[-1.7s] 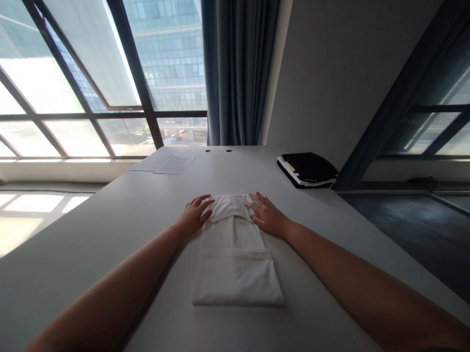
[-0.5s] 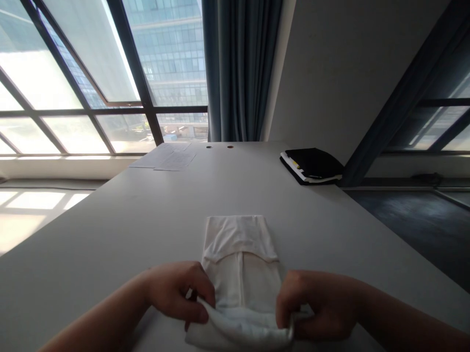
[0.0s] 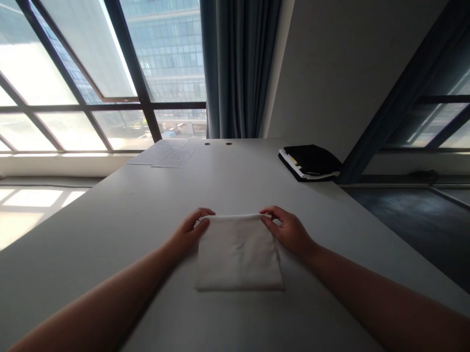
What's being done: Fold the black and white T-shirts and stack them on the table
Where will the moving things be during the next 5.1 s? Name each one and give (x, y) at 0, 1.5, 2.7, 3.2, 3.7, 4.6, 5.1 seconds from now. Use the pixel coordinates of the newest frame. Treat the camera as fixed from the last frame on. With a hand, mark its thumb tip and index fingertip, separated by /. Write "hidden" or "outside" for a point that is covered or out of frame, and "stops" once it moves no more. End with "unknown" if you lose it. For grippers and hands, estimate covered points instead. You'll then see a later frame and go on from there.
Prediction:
white T-shirt: (239, 252) (243, 243) (278, 169) (313, 151) (320, 153) stops
left hand: (210, 218)/(211, 221) (241, 236)/(238, 215) (228, 231)/(232, 218) (229, 229)/(233, 216) (230, 228)/(234, 217) (230, 229)/(235, 216) (249, 219)/(249, 203)
right hand: (262, 217)/(260, 215) (256, 230)/(248, 218) (281, 146)/(272, 136) (322, 154)/(338, 147) (333, 159)/(344, 150) (298, 171)/(303, 162) (286, 186)/(281, 172)

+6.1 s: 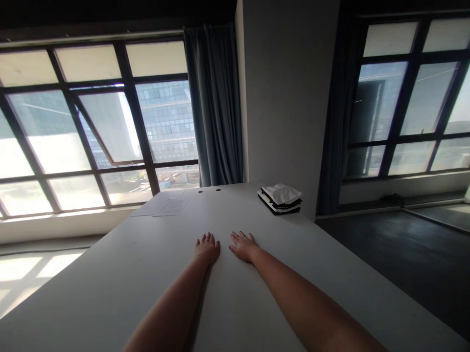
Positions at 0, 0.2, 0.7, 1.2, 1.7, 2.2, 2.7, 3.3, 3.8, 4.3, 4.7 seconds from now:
right hand: (229, 246)/(229, 235) (231, 249)/(232, 237) (235, 253)/(232, 240) stops

